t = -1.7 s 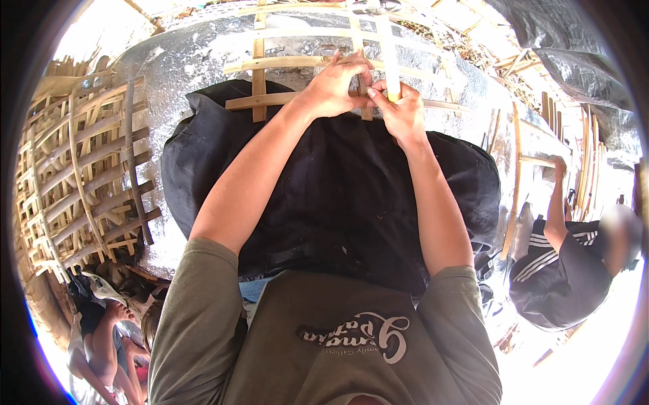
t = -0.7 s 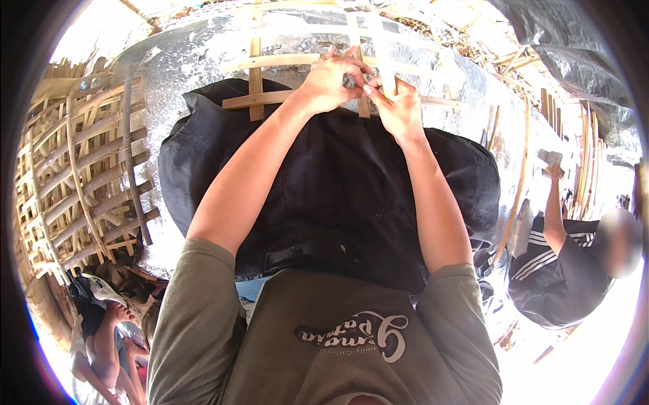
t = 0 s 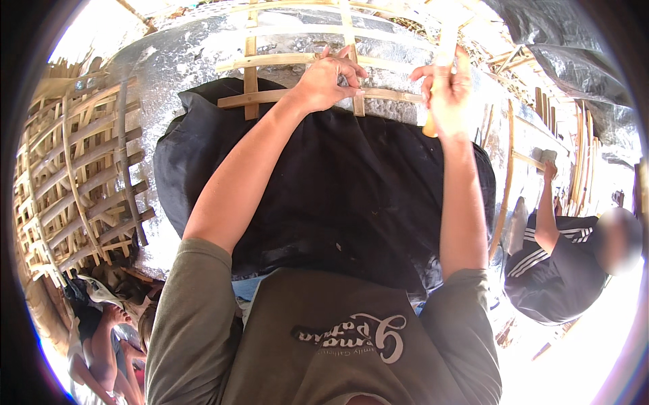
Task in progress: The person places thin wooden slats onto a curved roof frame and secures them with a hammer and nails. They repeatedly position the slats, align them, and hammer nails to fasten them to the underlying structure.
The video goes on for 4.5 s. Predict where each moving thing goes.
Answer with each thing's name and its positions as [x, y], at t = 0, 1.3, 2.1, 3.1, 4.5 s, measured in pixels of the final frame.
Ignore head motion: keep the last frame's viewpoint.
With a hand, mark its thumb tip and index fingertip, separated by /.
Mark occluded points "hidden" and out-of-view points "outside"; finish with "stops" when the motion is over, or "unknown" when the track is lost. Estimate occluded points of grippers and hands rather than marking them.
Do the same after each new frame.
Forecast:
hammer with yellow wooden handle: [442, 69] [415, 95] [409, 98] [413, 94] [407, 95]
right hand: [436, 57]/[437, 43] [419, 102]/[419, 93] [418, 104]/[417, 95] stops

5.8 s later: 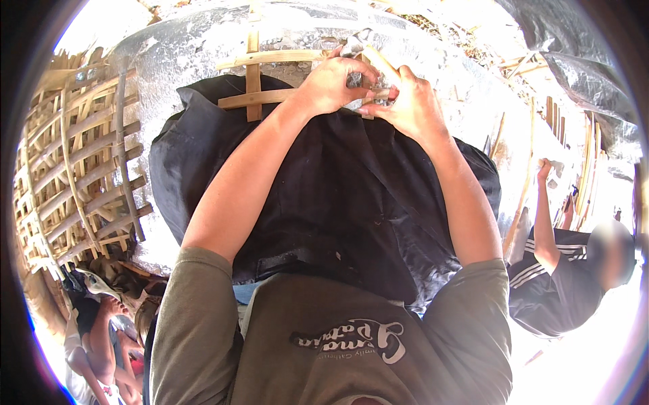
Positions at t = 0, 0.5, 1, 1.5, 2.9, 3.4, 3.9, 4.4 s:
hammer with yellow wooden handle: [388, 71] [389, 70] [392, 72] [393, 75] [402, 127] stops
left hand: [370, 95]/[371, 85] [366, 100]/[374, 80] [372, 102]/[380, 68] [374, 101]/[374, 67] [372, 97]/[374, 59] [375, 87]/[378, 58] [372, 96]/[377, 53] [383, 99]/[373, 53]
right hand: [361, 112]/[392, 82] [366, 110]/[397, 83] [367, 110]/[398, 83] [368, 111]/[399, 84] [372, 110]/[382, 98] [377, 101]/[382, 96] [381, 98]/[388, 92] [377, 102]/[383, 95]

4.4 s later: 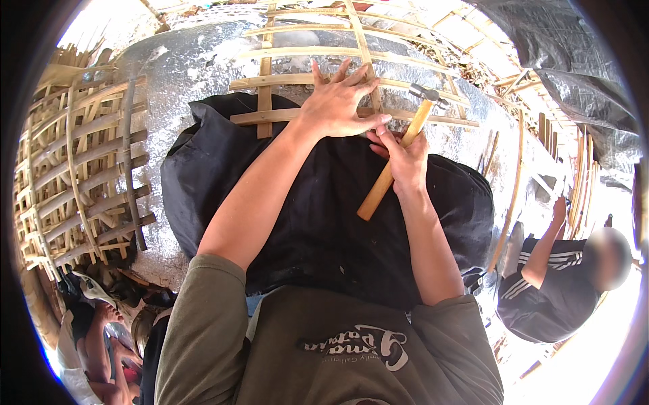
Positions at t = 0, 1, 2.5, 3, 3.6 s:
hammer with yellow wooden handle: [402, 148] [399, 148] [433, 151] [445, 116] [429, 109]
right hand: [380, 125]/[385, 118] [378, 123]/[385, 118] [431, 124]/[425, 132] [435, 111]/[437, 112] [416, 100]/[425, 118]

